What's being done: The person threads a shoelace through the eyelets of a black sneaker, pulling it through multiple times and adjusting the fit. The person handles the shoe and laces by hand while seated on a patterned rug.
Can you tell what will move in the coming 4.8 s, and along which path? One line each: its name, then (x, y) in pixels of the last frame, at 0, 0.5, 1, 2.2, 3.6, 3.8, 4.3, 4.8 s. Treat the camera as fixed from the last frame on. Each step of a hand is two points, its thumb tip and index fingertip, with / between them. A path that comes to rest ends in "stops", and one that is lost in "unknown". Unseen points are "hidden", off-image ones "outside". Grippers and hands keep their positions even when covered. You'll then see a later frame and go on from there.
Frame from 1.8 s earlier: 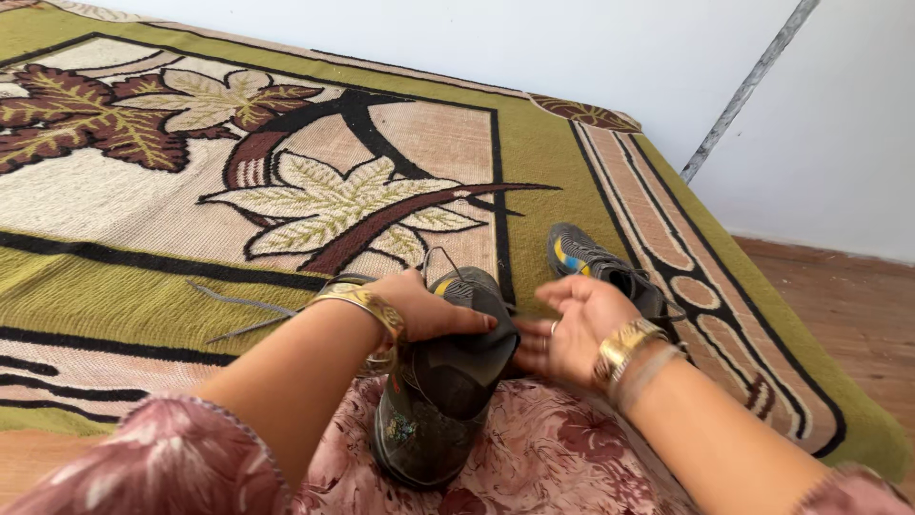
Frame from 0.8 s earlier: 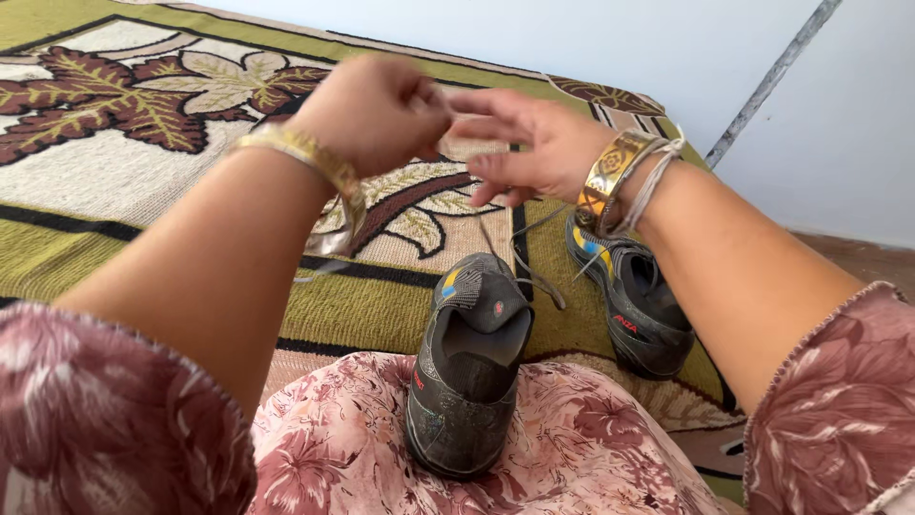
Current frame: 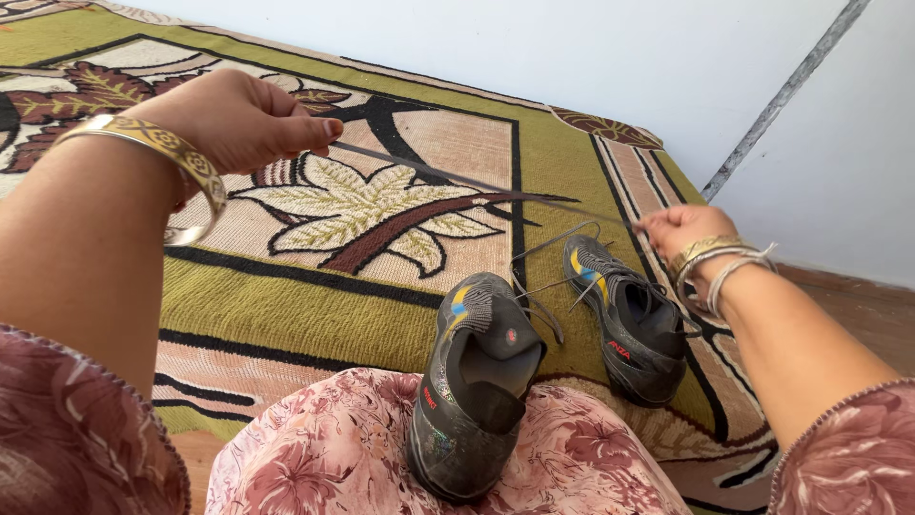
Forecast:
black sneaker with yellow-blue stripe: (475, 383) (475, 383) (475, 383) (475, 383) (506, 337) (512, 339) (525, 361) (537, 379)
grey shoelace: (479, 185) (543, 219) (562, 236) (585, 272) (597, 390) (606, 385) hidden hidden
left hand: (343, 136)/(313, 152) (502, 156)/(489, 176) (515, 184)/(503, 192) (545, 251)/(516, 231) (515, 247)/(505, 256) (524, 244)/(511, 259) (578, 336)/(535, 243) (541, 420)/(586, 264)
right hand: (639, 219)/(632, 227) (508, 169)/(499, 149) (571, 186)/(560, 177) (614, 235)/(605, 229) (584, 266)/(590, 266) (589, 267)/(597, 265) (608, 299)/(618, 299) (643, 315)/(652, 313)

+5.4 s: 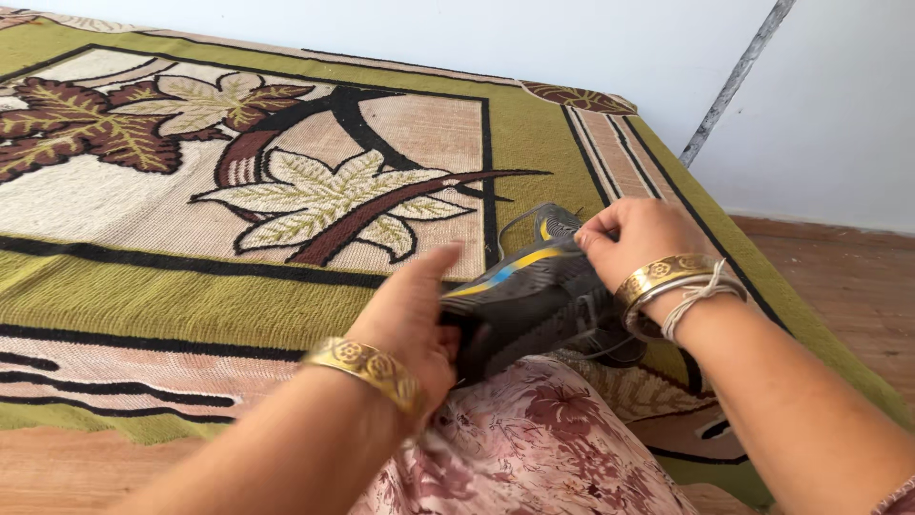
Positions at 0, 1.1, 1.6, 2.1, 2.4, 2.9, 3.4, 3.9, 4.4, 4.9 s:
black sneaker with yellow-blue stripe: (508, 308) (495, 296) (491, 295) (471, 301) (425, 277) (406, 270) (413, 266) (414, 271) (417, 279) (484, 334)
grey shoelace: (608, 352) (583, 361) (576, 360) (547, 355) (531, 353) (543, 344) (556, 336) (560, 299) hidden hidden
left hand: (457, 249)/(479, 291) (467, 280)/(451, 302) (466, 278)/(461, 296) (474, 295)/(428, 310) (460, 267)/(403, 280) (445, 254)/(386, 266) (443, 259)/(389, 262) (470, 258)/(432, 252) (447, 263)/(414, 263) (457, 265)/(444, 271)
right hand: (579, 236)/(590, 241) (562, 264)/(570, 265) (556, 261)/(566, 266) (555, 272)/(572, 278) (532, 256)/(548, 257) (501, 244)/(510, 251) (499, 253)/(503, 253) (523, 243)/(532, 261) (500, 250)/(507, 243) (509, 299)/(515, 305)

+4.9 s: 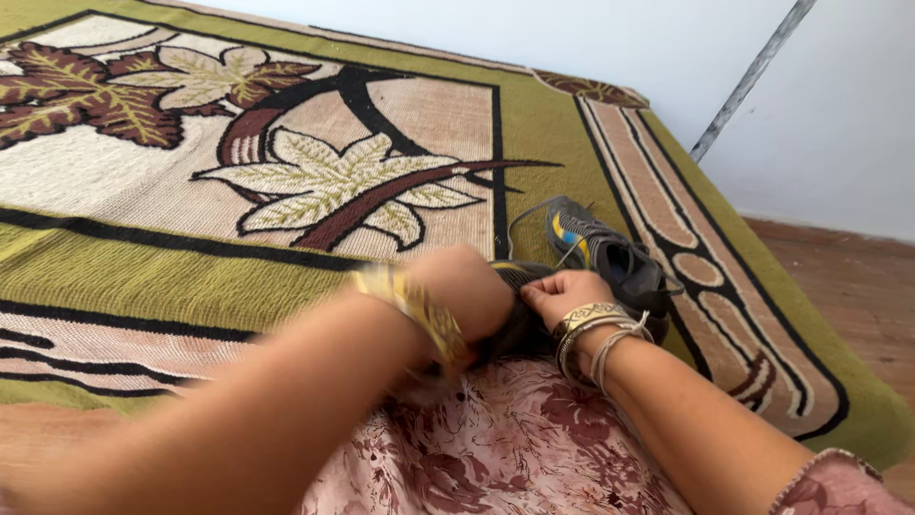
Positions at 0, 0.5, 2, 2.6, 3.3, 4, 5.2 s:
black sneaker with yellow-blue stripe: (493, 326) (448, 325) (473, 321) (473, 318) (473, 320) (475, 328) (488, 342)
grey shoelace: hidden hidden (567, 340) (573, 312) (580, 282) (593, 315) (608, 336)
left hand: (473, 255)/(459, 261) (497, 262)/(460, 272) (476, 235)/(474, 218) (490, 228)/(482, 215) (497, 223)/(487, 213) (502, 229)/(494, 217) (515, 259)/(507, 235)
right hand: (521, 292)/(527, 298) (524, 286)/(529, 289) (534, 224)/(538, 223) (531, 225)/(533, 219) (540, 211)/(540, 219) (551, 223)/(554, 219) (565, 245)/(566, 252)

